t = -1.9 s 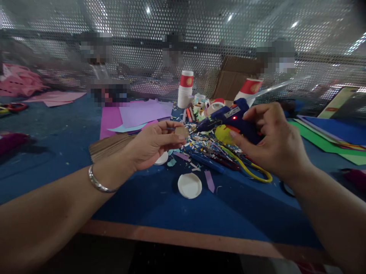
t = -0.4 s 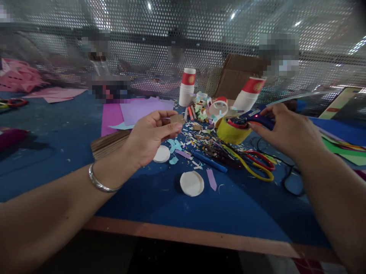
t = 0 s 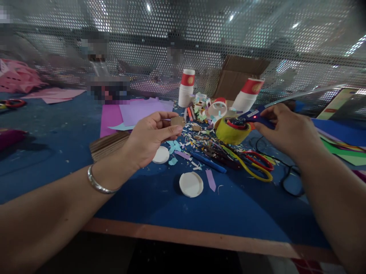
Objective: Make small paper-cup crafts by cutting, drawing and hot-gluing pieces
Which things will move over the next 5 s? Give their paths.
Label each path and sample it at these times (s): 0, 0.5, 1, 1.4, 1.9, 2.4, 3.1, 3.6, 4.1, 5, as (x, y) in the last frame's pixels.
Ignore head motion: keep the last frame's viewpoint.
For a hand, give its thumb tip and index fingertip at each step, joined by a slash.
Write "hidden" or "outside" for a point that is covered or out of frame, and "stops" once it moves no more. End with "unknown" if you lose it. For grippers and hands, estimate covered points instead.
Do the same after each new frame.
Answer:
blue hot glue gun: (253, 117) (254, 119) (260, 120) stops
small brown cardboard piece: (177, 122) (179, 123) (179, 124) (180, 125) (179, 125) (182, 130) (189, 138) (186, 140) (191, 147) (194, 155)
purple paper strip: (183, 155) (183, 155) (183, 155) (183, 155) hidden hidden (192, 154) (209, 136) (205, 140) (206, 140)
left hand: (184, 128)/(179, 117) (185, 130)/(180, 118) (186, 130)/(182, 118) (189, 132)/(184, 120) (188, 132)/(182, 120) (189, 136)/(184, 123) (194, 147)/(189, 133) (195, 149)/(187, 137) (199, 150)/(188, 144) (202, 148)/(193, 148)
right hand: (256, 125)/(262, 118) (259, 122)/(266, 122) (208, 146)/(208, 149) (187, 158)/(188, 158) (194, 150)/(192, 154) (197, 149)/(196, 153) (192, 163)/(191, 151) (203, 139)/(208, 140) (200, 141)/(206, 143) (198, 147)/(204, 146)

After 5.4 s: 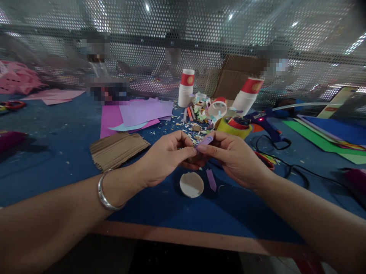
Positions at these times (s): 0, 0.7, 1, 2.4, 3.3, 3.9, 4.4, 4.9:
small brown cardboard piece: (194, 158) (196, 158) (195, 149) (196, 147) (194, 145) (197, 144) (182, 136) (189, 138)
purple paper strip: (205, 142) (207, 143) (207, 143) (211, 139) (207, 138) (211, 141) (185, 130) (175, 134)
left hand: (200, 150)/(192, 147) (205, 150)/(194, 148) (204, 156)/(194, 143) (201, 155)/(194, 130) (198, 153)/(204, 134) (194, 150)/(200, 137) (197, 144)/(195, 140) (198, 149)/(197, 131)
right hand: (197, 149)/(202, 147) (198, 152)/(199, 153) (198, 150)/(202, 153) (201, 145)/(203, 146) (199, 148)/(202, 152) (202, 150)/(204, 151) (239, 125)/(243, 125) (254, 122)/(261, 121)

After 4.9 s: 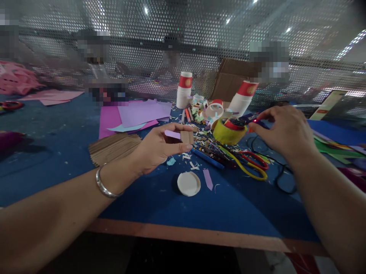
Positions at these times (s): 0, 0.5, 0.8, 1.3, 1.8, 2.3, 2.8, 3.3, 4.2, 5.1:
blue hot glue gun: (247, 120) (247, 120) (247, 120) (250, 121) (252, 121) (258, 116) (246, 108) (232, 118) stops
small brown cardboard piece: (186, 138) (197, 144) (197, 144) (191, 139) (189, 138) (190, 137) (188, 138) (190, 141) stops
purple paper strip: (173, 135) (182, 139) (182, 139) (177, 136) (175, 134) (175, 134) (175, 134) (177, 136) stops
left hand: (195, 148)/(194, 132) (204, 154)/(203, 137) (204, 156)/(200, 134) (196, 149)/(190, 134) (195, 147)/(187, 133) (194, 147)/(188, 133) (193, 146)/(185, 132) (194, 149)/(187, 135) stops
right hand: (249, 123)/(256, 123) (205, 155)/(204, 142) (205, 153)/(204, 140) (223, 138)/(225, 128) (247, 129)/(259, 124) (251, 126)/(268, 114) (241, 130)/(261, 112) (234, 135)/(245, 122) (234, 135)/(243, 125) (236, 134)/(243, 127)

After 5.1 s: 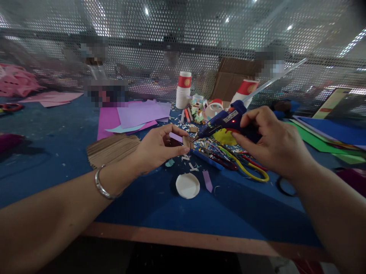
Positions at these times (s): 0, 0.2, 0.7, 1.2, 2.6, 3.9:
blue hot glue gun: (229, 118) (230, 118) (255, 103) (253, 114) (251, 119) (251, 119)
small brown cardboard piece: (188, 142) (188, 142) (185, 136) (189, 138) (189, 138) (195, 152)
purple paper strip: (176, 137) (176, 137) (171, 130) (174, 133) (175, 133) (183, 148)
purple paper strip: (208, 181) (208, 181) (208, 181) (208, 181) (209, 182) (205, 155)
left hand: (191, 151)/(186, 137) (192, 150)/(187, 137) (191, 140)/(184, 130) (194, 145)/(187, 134) (193, 146)/(188, 133) (198, 163)/(197, 147)
right hand: (235, 135)/(243, 127) (236, 134)/(243, 127) (252, 122)/(267, 112) (252, 124)/(261, 117) (208, 178)/(207, 175) (200, 160)/(210, 148)

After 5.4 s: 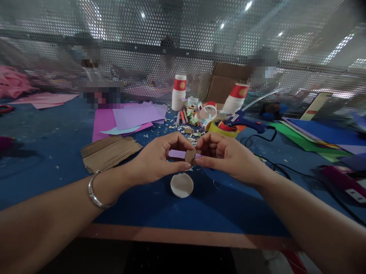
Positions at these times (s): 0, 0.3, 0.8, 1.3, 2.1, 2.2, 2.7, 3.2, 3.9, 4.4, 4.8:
small brown cardboard piece: (190, 155) (191, 155) (191, 155) (184, 146) (176, 143) (177, 142) (178, 144) (180, 147) (190, 148) stops
purple paper strip: (177, 154) (177, 152) (177, 154) (171, 146) (164, 142) (164, 141) (166, 143) (169, 146) (179, 140) stops
purple paper strip: (198, 158) (199, 155) (200, 155) (196, 147) (190, 143) (191, 142) (192, 143) (193, 147) (196, 155) (198, 160) (196, 161)
yellow and red scissors bunch: hidden hidden hidden hidden (239, 166) (254, 171) (303, 149) (297, 149) (280, 147) stops
left hand: (193, 168)/(190, 151) (194, 166)/(191, 149) (196, 166)/(192, 149) (188, 158)/(184, 142) (181, 153)/(178, 138) (181, 153)/(177, 138) (182, 154)/(177, 139) (184, 157)/(181, 142) (192, 156)/(188, 149) (192, 155)/(190, 152) (193, 151)/(190, 155)
right hand: (193, 163)/(199, 151) (192, 161)/(196, 156) (192, 159)/(197, 158) (201, 148)/(205, 149) (247, 169)/(245, 167) (258, 176)/(258, 175) (296, 147)/(311, 156) (261, 134)/(262, 130) (196, 152)/(195, 152) (192, 150)/(193, 158) (191, 151)/(194, 159)

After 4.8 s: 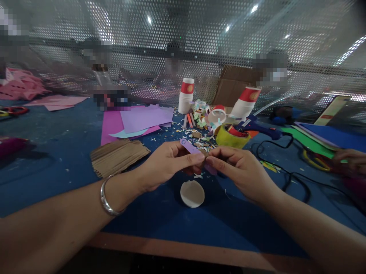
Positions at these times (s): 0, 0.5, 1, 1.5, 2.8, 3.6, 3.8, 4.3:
small brown cardboard piece: (203, 158) (202, 158) (204, 156) (218, 147) (206, 158) stops
purple paper strip: (190, 147) (188, 147) (189, 146) (205, 134) (192, 150) (188, 152) stops
purple paper strip: (211, 169) (211, 169) (211, 164) hidden hidden (216, 164) (216, 163) hidden
white paper cup bottom: (192, 194) (192, 194) (192, 194) (194, 194) (194, 167) (194, 159) (193, 159) (199, 155)
left hand: (209, 159)/(204, 162) (207, 157)/(201, 162) (204, 154)/(202, 157) (194, 194)/(200, 174) (196, 158)/(194, 156) (202, 162)/(197, 147) (203, 162)/(196, 142) (203, 162)/(195, 142)
right hand: (205, 158)/(207, 166) (203, 159)/(205, 165) (202, 165)/(202, 152) (211, 154)/(217, 153) (203, 169)/(204, 160) (204, 167)/(198, 149) (202, 167)/(197, 149) (205, 160)/(199, 151)

